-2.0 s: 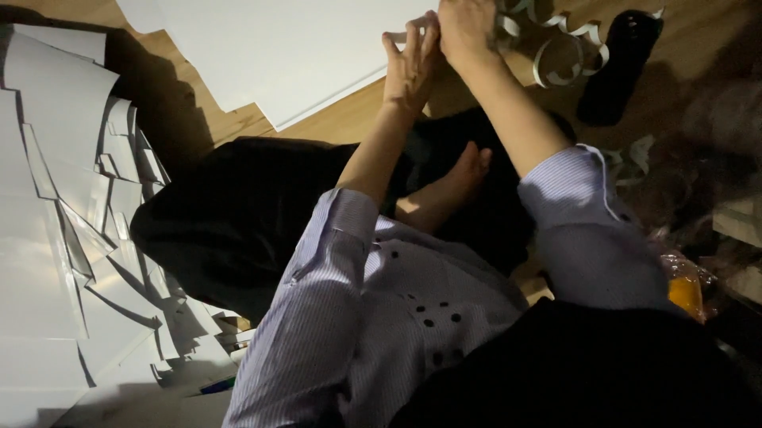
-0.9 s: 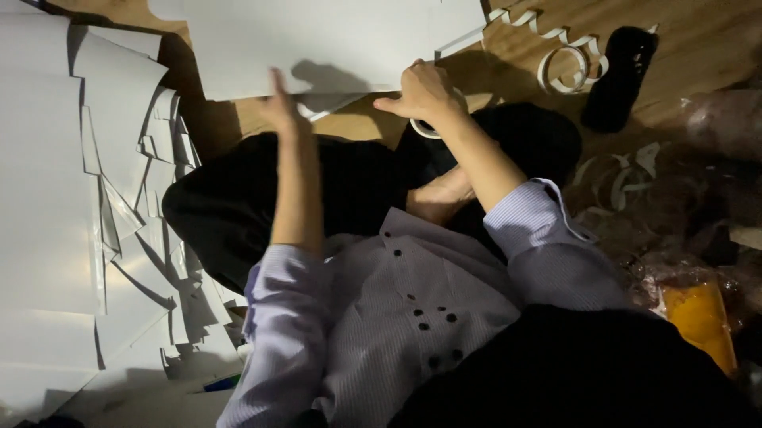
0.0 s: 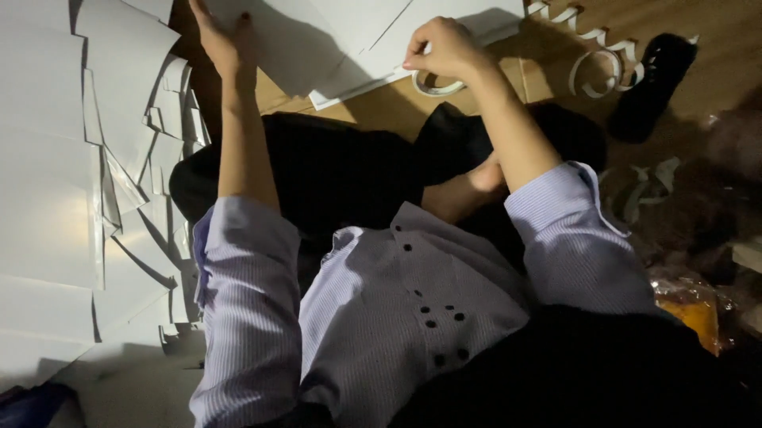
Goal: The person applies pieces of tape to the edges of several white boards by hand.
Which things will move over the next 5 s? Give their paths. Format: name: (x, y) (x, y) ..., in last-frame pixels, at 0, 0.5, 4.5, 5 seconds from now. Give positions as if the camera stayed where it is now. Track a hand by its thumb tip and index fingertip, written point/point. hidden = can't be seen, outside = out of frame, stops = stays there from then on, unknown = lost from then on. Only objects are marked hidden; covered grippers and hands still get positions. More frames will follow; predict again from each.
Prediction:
white tape roll: (439, 74) (391, 79) hidden hidden
white board: (327, 33) (301, 50) (311, 38) (292, 40)
left hand: (241, 23)/outside (239, 29)/(209, 4) (339, 129)/(344, 82) (448, 55)/(449, 10)
right hand: (404, 64)/(409, 64) (350, 67)/(359, 68) unknown

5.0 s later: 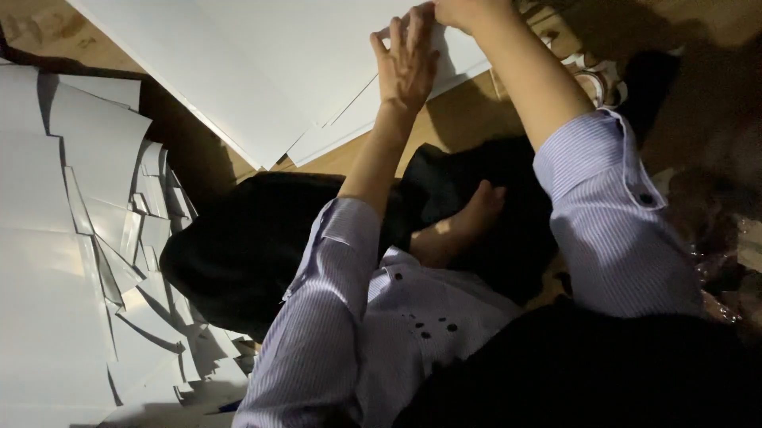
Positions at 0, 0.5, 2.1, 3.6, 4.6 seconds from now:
white tape roll: hidden (453, 63) (297, 189) (358, 77) (321, 108)
white board: (268, 59) (263, 58) outside (1, 316) (1, 316)
white board: (351, 125) (351, 125) (351, 125) (309, 45) (339, 52)
left hand: (434, 52)/(429, 6) (415, 50)/(414, 19) outside (308, 115)/(283, 81) (322, 166)/(296, 125)

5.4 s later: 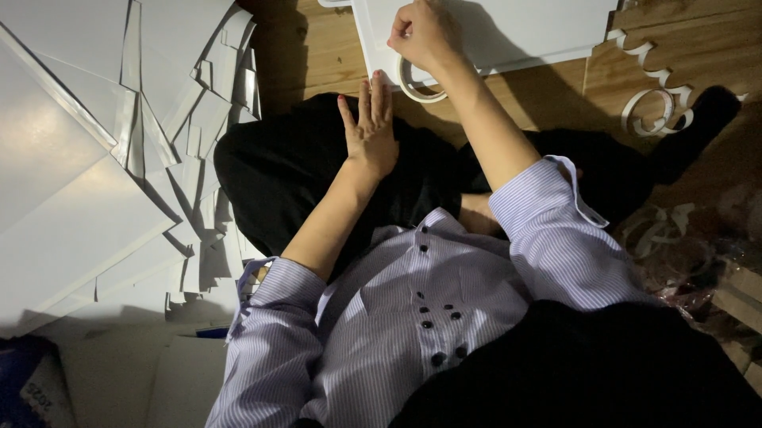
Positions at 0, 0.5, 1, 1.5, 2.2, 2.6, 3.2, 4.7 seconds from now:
white tape roll: (425, 77) (420, 80) (422, 77) (419, 79) (459, 65) (524, 67) (517, 66) (476, 103)
white board: (488, 26) (488, 26) (488, 26) (488, 26) (476, 21) (463, 27) stops
left hand: (396, 138)/(387, 85) (379, 90)/(378, 47) (374, 112)/(373, 74) (374, 108)/(373, 71) (366, 98)/(378, 52) (360, 85)/(382, 54) (355, 86)/(377, 53) (455, 89)/(442, 30)
right hand: (387, 40)/(395, 43) (393, 33)/(396, 41) (392, 39)/(396, 46) (392, 39)/(397, 46) (417, 30)/(433, 30) (488, 31)/(501, 35) (487, 29)/(496, 35) (442, 51)/(452, 45)

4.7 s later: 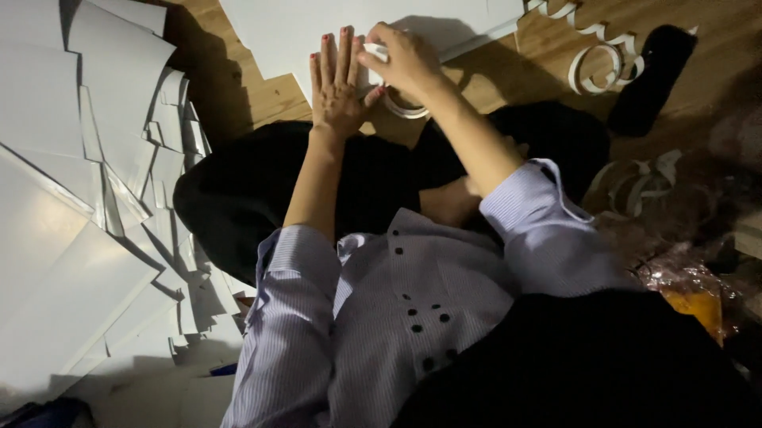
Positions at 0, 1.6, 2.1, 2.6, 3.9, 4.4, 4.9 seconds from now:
white tape roll: (407, 95) hidden hidden hidden (491, 97) (445, 119) (460, 76)
white board: (357, 30) (357, 18) (357, 20) (339, 34) (332, 35) outside (248, 12)
left hand: (387, 87)/(358, 37) (384, 84)/(358, 34) (381, 84)/(357, 35) (443, 69)/(466, 17) (449, 63)/(433, 35) (290, 31)/(289, 55) (224, 28)/(180, 22)

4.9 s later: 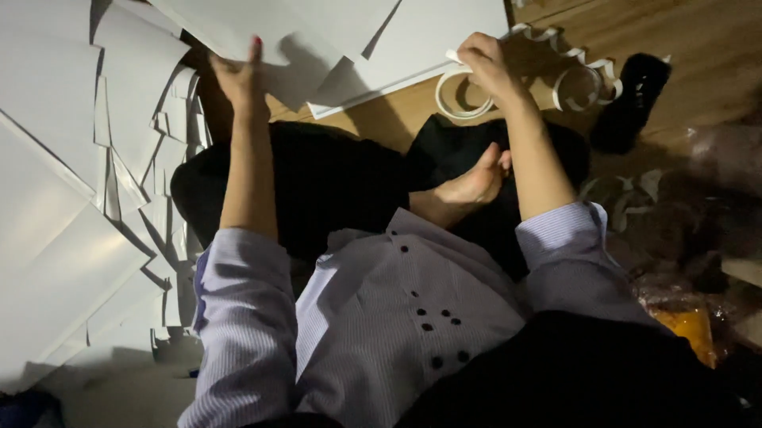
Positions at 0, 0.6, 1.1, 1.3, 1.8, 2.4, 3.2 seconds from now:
white tape roll: (464, 94) (424, 102) (376, 108) (375, 112) stops
white board: (280, 33) (334, 56) (350, 66) (345, 75) stops
left hand: (257, 45)/(218, 39) (255, 76)/(232, 44) (307, 122)/(295, 92) (336, 154)/(329, 125) (341, 161)/(336, 130) (339, 157)/(333, 126) (342, 152)/(337, 129)
right hand: (460, 56)/(460, 60) (400, 74)/(403, 78) (344, 90)/(347, 93) (340, 93)/(344, 96) stops

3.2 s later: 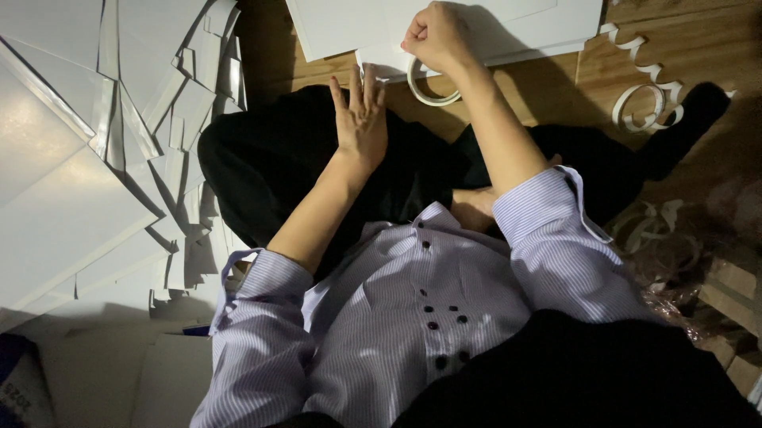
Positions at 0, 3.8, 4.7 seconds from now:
white tape roll: (435, 80) hidden (539, 83)
white board: (411, 21) outside outside
left hand: (385, 112)/(384, 82) (346, 87)/(363, 27) (509, 78)/(523, 40)

